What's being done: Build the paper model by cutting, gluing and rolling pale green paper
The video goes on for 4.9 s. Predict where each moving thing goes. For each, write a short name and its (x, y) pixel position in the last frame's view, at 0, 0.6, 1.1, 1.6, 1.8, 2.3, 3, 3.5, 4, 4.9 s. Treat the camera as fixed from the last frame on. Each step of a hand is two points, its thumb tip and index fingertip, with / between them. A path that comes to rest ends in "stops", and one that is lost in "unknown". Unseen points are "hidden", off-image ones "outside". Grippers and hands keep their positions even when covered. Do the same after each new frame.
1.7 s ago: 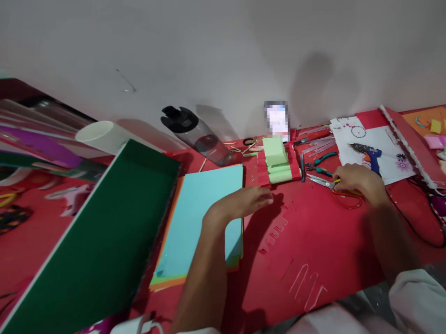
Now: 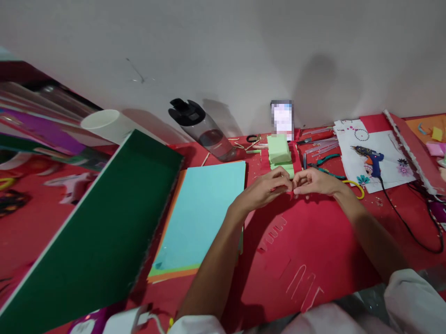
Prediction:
blue hot glue gun: (371, 158) (371, 158) (371, 158) (371, 158) (370, 158) (341, 143) (308, 161) (297, 172) (295, 169) (296, 168)
left hand: (286, 187)/(289, 193) (290, 184)/(290, 182) (285, 185)/(288, 185) (281, 185)/(283, 189) (282, 184)/(283, 188) (274, 179)/(274, 181) (267, 179)/(269, 182) stops
right hand: (292, 195)/(294, 192) (293, 191)/(294, 183) (309, 171)/(307, 168) unknown

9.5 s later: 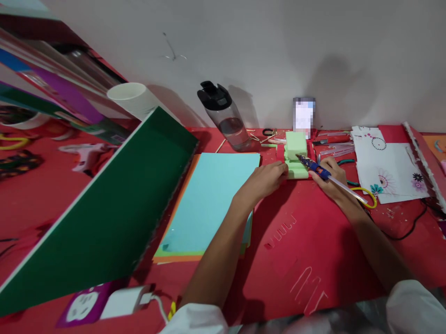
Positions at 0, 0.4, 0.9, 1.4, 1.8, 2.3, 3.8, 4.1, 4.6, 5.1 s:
left hand: (280, 176)/(284, 180) (280, 175)/(285, 180) (281, 175)/(285, 180) (281, 176)/(285, 180) (280, 176)/(285, 180) (280, 176)/(285, 180) (281, 176)/(285, 178) (281, 175)/(285, 179) (281, 176)/(286, 177) (296, 179)/(293, 183)
right hand: (310, 171)/(315, 171) (311, 172)/(318, 174) (309, 172)/(316, 173) (309, 172)/(316, 174) (308, 172)/(315, 174) (310, 173)/(317, 175) (313, 172)/(320, 174) (316, 170)/(323, 175) (316, 169)/(324, 173) (315, 174)/(320, 173)

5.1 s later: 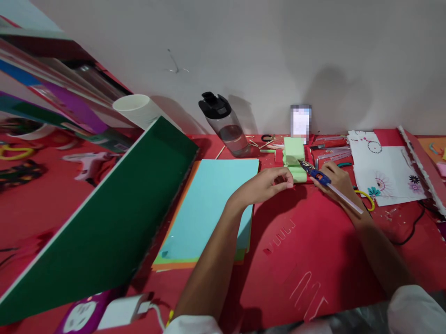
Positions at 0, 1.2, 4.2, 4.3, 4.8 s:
blue hot glue gun: (316, 174) (363, 157) (373, 164) stops
small red paper star: (291, 184) (288, 168) (295, 163) stops
left hand: (294, 184)/(291, 187) (288, 167)/(288, 170) (292, 161)/(291, 164) (292, 161)/(291, 164) (292, 162)/(291, 148)
right hand: (313, 178)/(318, 177) (353, 170)/(353, 171) (370, 173)/(376, 175) stops

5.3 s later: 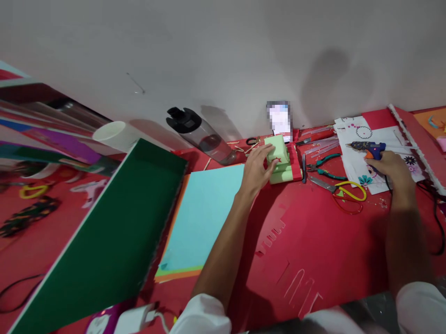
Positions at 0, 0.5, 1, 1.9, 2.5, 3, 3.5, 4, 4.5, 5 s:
left hand: (279, 160)/(275, 148) (278, 160)/(276, 149) (275, 161)/(276, 150) (254, 154)/(254, 142) (262, 167)/(260, 164) (228, 174)/(235, 171) (258, 169)/(251, 180) (268, 166)/(269, 166) (279, 163)/(273, 172) (279, 162)/(274, 171)

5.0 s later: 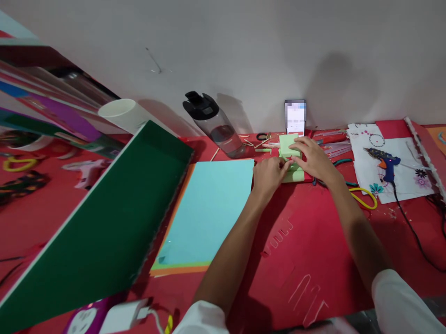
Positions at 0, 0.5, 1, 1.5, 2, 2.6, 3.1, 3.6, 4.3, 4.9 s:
left hand: (291, 161)/(283, 170) (290, 163)/(284, 172) (278, 167)/(276, 171) (281, 165)/(282, 167) (291, 192)/(287, 193) (290, 206)/(284, 205) (284, 160)/(279, 165) (288, 158)/(281, 162) (277, 164)/(279, 159) (274, 163)/(277, 165)

